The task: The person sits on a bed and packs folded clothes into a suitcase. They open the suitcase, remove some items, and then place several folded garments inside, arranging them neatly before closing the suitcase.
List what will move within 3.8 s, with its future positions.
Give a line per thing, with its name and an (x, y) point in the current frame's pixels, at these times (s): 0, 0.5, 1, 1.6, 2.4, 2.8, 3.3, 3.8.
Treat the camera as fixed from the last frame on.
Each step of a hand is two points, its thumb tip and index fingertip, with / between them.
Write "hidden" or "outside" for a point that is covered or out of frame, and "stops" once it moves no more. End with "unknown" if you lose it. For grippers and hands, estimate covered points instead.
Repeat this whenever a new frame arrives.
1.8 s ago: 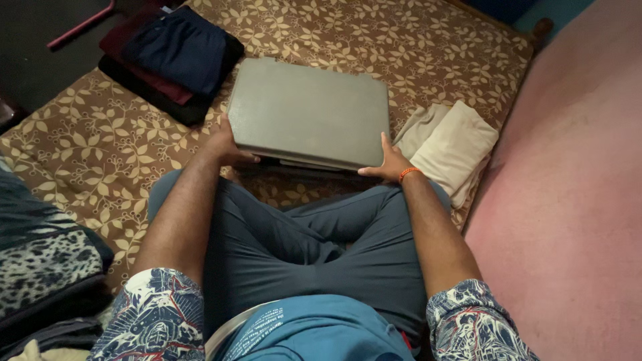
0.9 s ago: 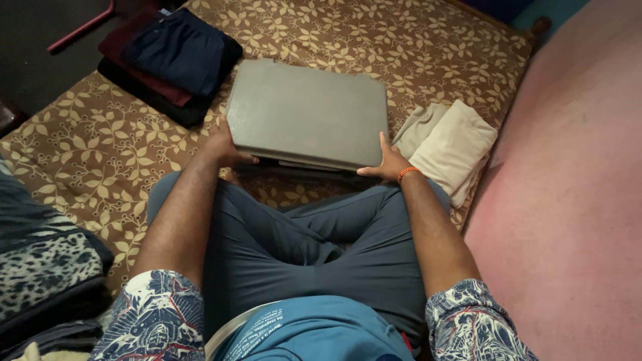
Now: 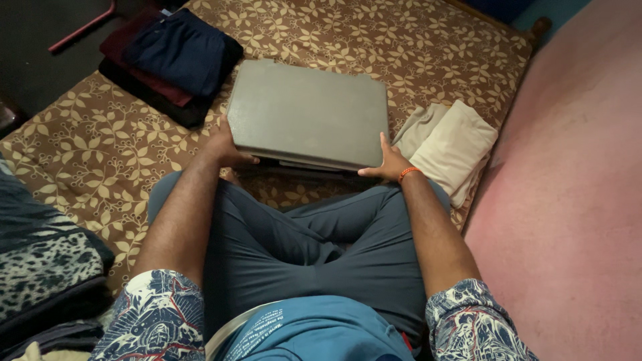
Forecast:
left hand: (257, 164)/(218, 112) (257, 163)/(218, 110) (255, 163)/(217, 111) (254, 161)/(216, 108) (253, 153)/(227, 95) (253, 150)/(229, 98) (253, 147)/(230, 101) (255, 105)/(212, 69)
right hand: (361, 175)/(385, 132) (362, 178)/(386, 132) (361, 177)/(384, 131) (360, 176)/(384, 130) (360, 175)/(384, 130) (361, 174)/(384, 132) (364, 171)/(385, 127) (386, 122)/(420, 98)

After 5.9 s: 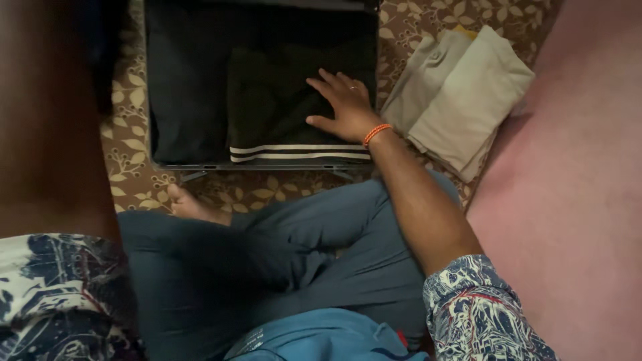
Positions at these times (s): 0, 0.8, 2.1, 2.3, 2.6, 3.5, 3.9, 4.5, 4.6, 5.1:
olive garment with white stripes: (299, 104) (299, 107) (298, 97) (293, 95) (278, 94) outside outside outside stops
charcoal grey folded garment: (191, 88) (191, 88) (191, 88) (191, 88) (191, 88) (191, 88) (191, 88) (215, 70) (223, 67) (220, 70)
left hand: (229, 11)/outside (260, 119)/(223, 95) (266, 91)/(267, 85) (260, 81)/(262, 77) (226, 58)/(238, 58) outside (2, 230)/outside (225, 122)/(195, 67) (225, 129)/(201, 74) (214, 100)/(192, 73)
right hand: (309, 121)/(310, 79) (336, 106)/(377, 76) (333, 100)/(353, 95) (339, 95)/(352, 103) (330, 92)/(331, 92) (102, 182)/(79, 156) (292, 105)/(292, 93) (280, 108)/(284, 93) (263, 106)/(274, 87) (233, 95)/(258, 76)

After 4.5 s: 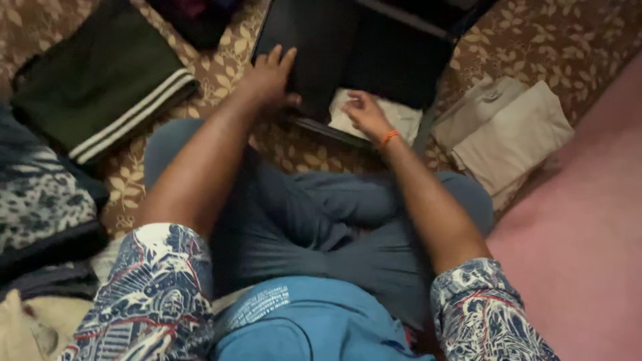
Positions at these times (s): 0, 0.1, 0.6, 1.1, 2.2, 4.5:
charcoal grey folded garment: (306, 52) (310, 53) (308, 54) (294, 50) (303, 64) (182, 38)
left hand: (297, 101)/(289, 45) (293, 108)/(291, 52) (295, 79)/(284, 49) (282, 65)/(273, 45) (280, 48)/(281, 64) (265, 28)/outside
right hand: (344, 105)/(350, 94) (330, 98)/(342, 86) (313, 80)/(336, 71) (279, 78)/(308, 45) (328, 80)/(319, 82) (312, 115)/(326, 88)

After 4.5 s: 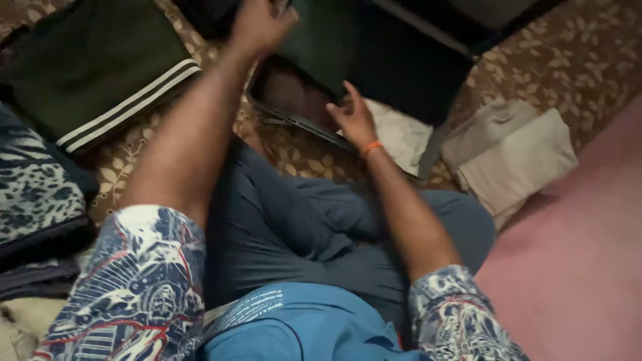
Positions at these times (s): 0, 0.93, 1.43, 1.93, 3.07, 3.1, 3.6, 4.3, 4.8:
dark green folded garment: (321, 42) (326, 36) (329, 37) (327, 35) (175, 63) (159, 67) (63, 88) (3, 128) (3, 128)
brown folded garment: (293, 95) (293, 95) (293, 95) (293, 95) (293, 95) (293, 95) (293, 95) (239, 70) (91, 85)
left hand: (297, 16)/outside (316, 57)/(293, 28) (310, 37)/(292, 14) unknown
right hand: (331, 110)/(346, 84) (341, 42)/(345, 45) (333, 42)/(341, 38) (337, 30)/(333, 33) (224, 67)/(223, 22) (211, 64)/(211, 18) (327, 61)/(333, 52) (284, 78)/(297, 73) (255, 12)/outside

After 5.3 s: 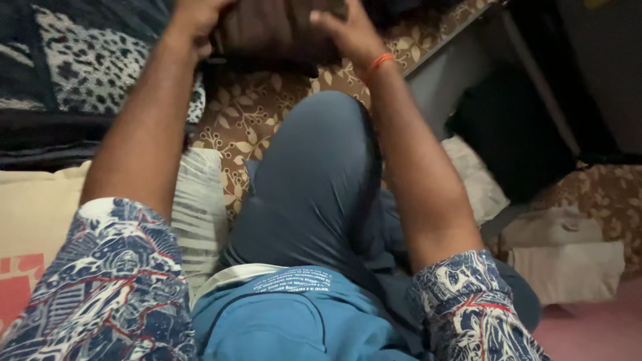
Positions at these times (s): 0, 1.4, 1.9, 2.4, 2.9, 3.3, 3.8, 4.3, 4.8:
brown folded garment: (276, 28) hidden (311, 17) (347, 32) stops
white camouflage-pattern garment: (473, 180) (473, 180) (510, 199) (524, 199) (533, 203) (531, 198) (520, 192) (561, 202) outside
right hand: (318, 20)/outside (438, 129)/(437, 113) (470, 197)/(496, 175) (478, 185)/(508, 182) (492, 186)/(522, 187) (488, 179)/(513, 181) (493, 172)/(519, 180) (515, 183)/(545, 180) outside

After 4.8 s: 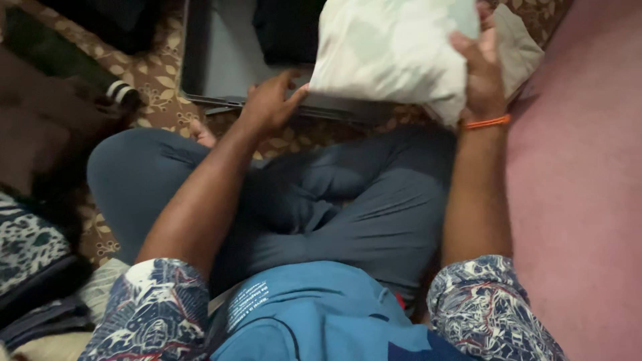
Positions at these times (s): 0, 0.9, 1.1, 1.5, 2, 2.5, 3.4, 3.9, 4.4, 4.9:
white camouflage-pattern garment: (393, 50) (508, 72) (505, 71) (479, 76) stops
black folded garment: (291, 28) (291, 28) (291, 28) (291, 28) (329, 27) (320, 28) (280, 42) (277, 40) (277, 36) (300, 20)
taupe folded garment: hidden hidden hidden hidden hidden hidden (328, 88) (323, 86) (340, 59) (340, 59)
left hand: (307, 89)/(296, 72) (311, 108)/(302, 82) (312, 110)/(304, 81) (291, 102)/(283, 75) (284, 104)/(276, 79) (281, 106)/(272, 83) (289, 97)/(280, 65) (294, 100)/(279, 72) (295, 99)/(281, 76) (311, 96)/(317, 96)
right hand: (456, 39)/(476, 1) (489, 94)/(489, 89) (489, 101)/(484, 101) (427, 81)/(441, 50) (351, 62)/(392, 48) (351, 52)/(379, 57) (338, 53)/(353, 41) (325, 48)/(341, 40) (311, 63)/(327, 50) (330, 22)/(326, 13)

